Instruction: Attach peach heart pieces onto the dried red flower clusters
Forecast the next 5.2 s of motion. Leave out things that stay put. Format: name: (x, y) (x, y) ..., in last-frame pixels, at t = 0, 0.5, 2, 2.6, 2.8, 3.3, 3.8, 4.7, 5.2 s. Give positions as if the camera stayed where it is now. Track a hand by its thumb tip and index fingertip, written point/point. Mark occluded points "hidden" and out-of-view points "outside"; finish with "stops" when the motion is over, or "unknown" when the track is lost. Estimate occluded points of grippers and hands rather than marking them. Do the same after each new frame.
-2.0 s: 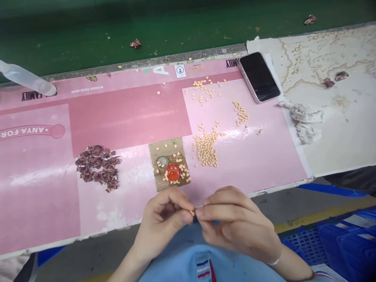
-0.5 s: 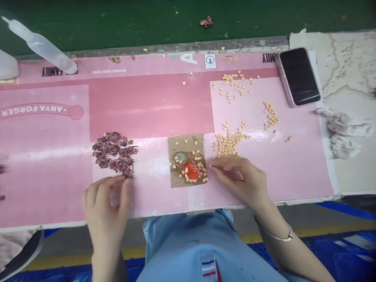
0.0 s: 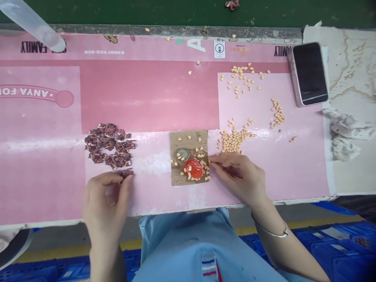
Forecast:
dried red flower cluster: (125, 173) (138, 180) (189, 249) (174, 203) (135, 122) outside outside stops
peach heart piece: (209, 161) (209, 161) (195, 243) (171, 202) hidden hidden hidden hidden hidden
peach heart piece: hidden hidden hidden hidden hidden hidden (249, 173) (196, 224) (211, 165)
left hand: (127, 176)/(120, 180) (135, 183)/(128, 186) (184, 228)/(182, 212) (164, 193)/(155, 190) (130, 120)/(121, 108) outside (204, 110)/(209, 117) (198, 222)/(192, 227) (131, 165)/(131, 151)
right hand: (212, 162)/(219, 169) (212, 162)/(219, 170) (199, 243)/(219, 264) (263, 168)/(274, 170) (264, 157)/(268, 158) (250, 150)/(241, 151) (251, 173)/(278, 187) (200, 219)/(220, 248) (214, 167)/(228, 171)

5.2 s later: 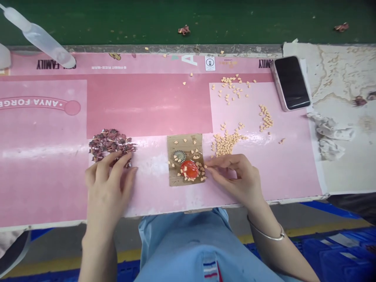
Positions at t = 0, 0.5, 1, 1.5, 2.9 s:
dried red flower cluster: hidden hidden hidden (116, 171) (169, 200)
peach heart piece: (206, 166) (204, 165) (207, 165) (190, 175) (170, 203)
left hand: (131, 168)/(131, 154) (132, 172)/(135, 161) (131, 166)/(133, 158) (110, 173)/(108, 167) (157, 214)/(168, 212)
right hand: (209, 167)/(220, 170) (206, 165)/(215, 168) (210, 166)/(220, 172) (193, 175)/(210, 188) (177, 200)/(180, 220)

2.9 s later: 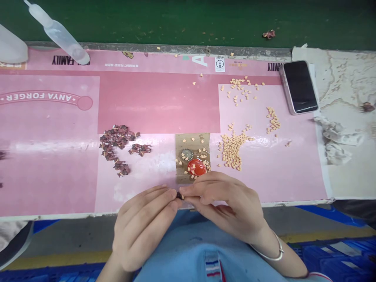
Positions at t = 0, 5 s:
dried red flower cluster: (179, 195) (254, 9)
left hand: (168, 208)/(179, 206) (144, 154)/(141, 142)
right hand: (188, 195)/(194, 213) (342, 163)/(359, 142)

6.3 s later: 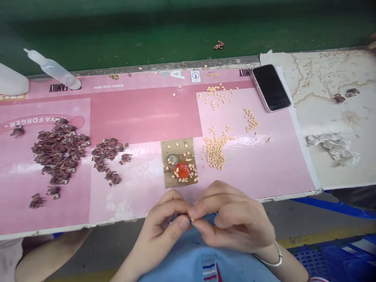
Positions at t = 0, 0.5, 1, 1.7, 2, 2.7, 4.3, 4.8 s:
dried red flower cluster: (187, 217) (184, 214) (181, 212) (154, 193) (154, 193) (173, 209) (165, 32) (167, 50)
peach heart piece: (192, 219) (187, 219) (188, 207) (197, 163) (196, 163) (177, 206) hidden hidden
left hand: (193, 216)/(198, 222) (186, 214)/(186, 226) (181, 207)/(186, 213) (153, 193)/(154, 187) (152, 191)/(148, 185) (165, 198)/(175, 185) (130, 40)/(118, 49) unknown
right hand: (192, 213)/(217, 241) (189, 214)/(209, 238) (191, 206)/(208, 222) (201, 164)/(197, 167) (202, 164)/(196, 169) (182, 204)/(205, 232) (230, 156)/(224, 155) (236, 159)/(231, 158)

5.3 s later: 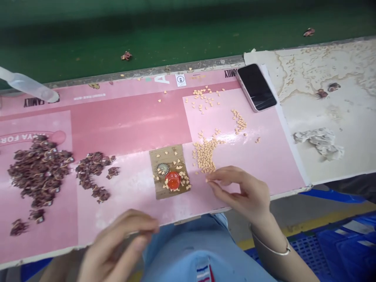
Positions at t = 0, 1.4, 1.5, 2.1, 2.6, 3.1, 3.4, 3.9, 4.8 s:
dried red flower cluster: hidden hidden hidden (100, 204) (109, 217) stops
dried red flower cluster: hidden hidden hidden hidden (97, 192) (158, 230) (169, 246) (167, 246) (125, 69)
peach heart piece: (207, 180) (186, 173) (186, 173) (187, 180) (203, 181) (171, 233) (158, 248) hidden hidden
left hand: (141, 229)/(149, 225) (110, 196)/(113, 190) (111, 195)/(114, 189) (96, 206)/(97, 197) (107, 185)/(103, 184) (137, 230)/(143, 231) (146, 244)/(155, 236) (152, 232)/(159, 217) (105, 71)/(98, 72)
right hand: (212, 180)/(216, 187) (191, 171)/(191, 178) (191, 171)/(190, 178) (191, 180)/(199, 190) (196, 181)/(218, 180) (175, 223)/(202, 232) (164, 242)/(191, 258) (174, 226)/(157, 241) (229, 146)/(229, 146)

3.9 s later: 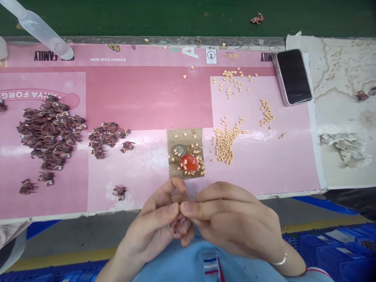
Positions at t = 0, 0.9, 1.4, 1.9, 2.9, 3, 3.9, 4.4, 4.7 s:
dried red flower cluster: (120, 192) (120, 192) (120, 192) (120, 192) (179, 214) (200, 221) (190, 211) (173, 188) (169, 187)
dried red flower cluster: (179, 224) (172, 8) outside stops
peach heart piece: hidden hidden hidden hidden (233, 180) (219, 210) (205, 196) (206, 155) (204, 155)
left hand: (178, 206)/(184, 193) (128, 27)/(118, 30) unknown
right hand: (194, 204)/(183, 215) (252, 136)/(253, 135) (257, 136)/(255, 134) (252, 136)/(253, 142) (234, 175)/(258, 188) (220, 199)/(252, 227) (209, 192)/(236, 212) (214, 155)/(209, 162) (212, 154)/(207, 163)

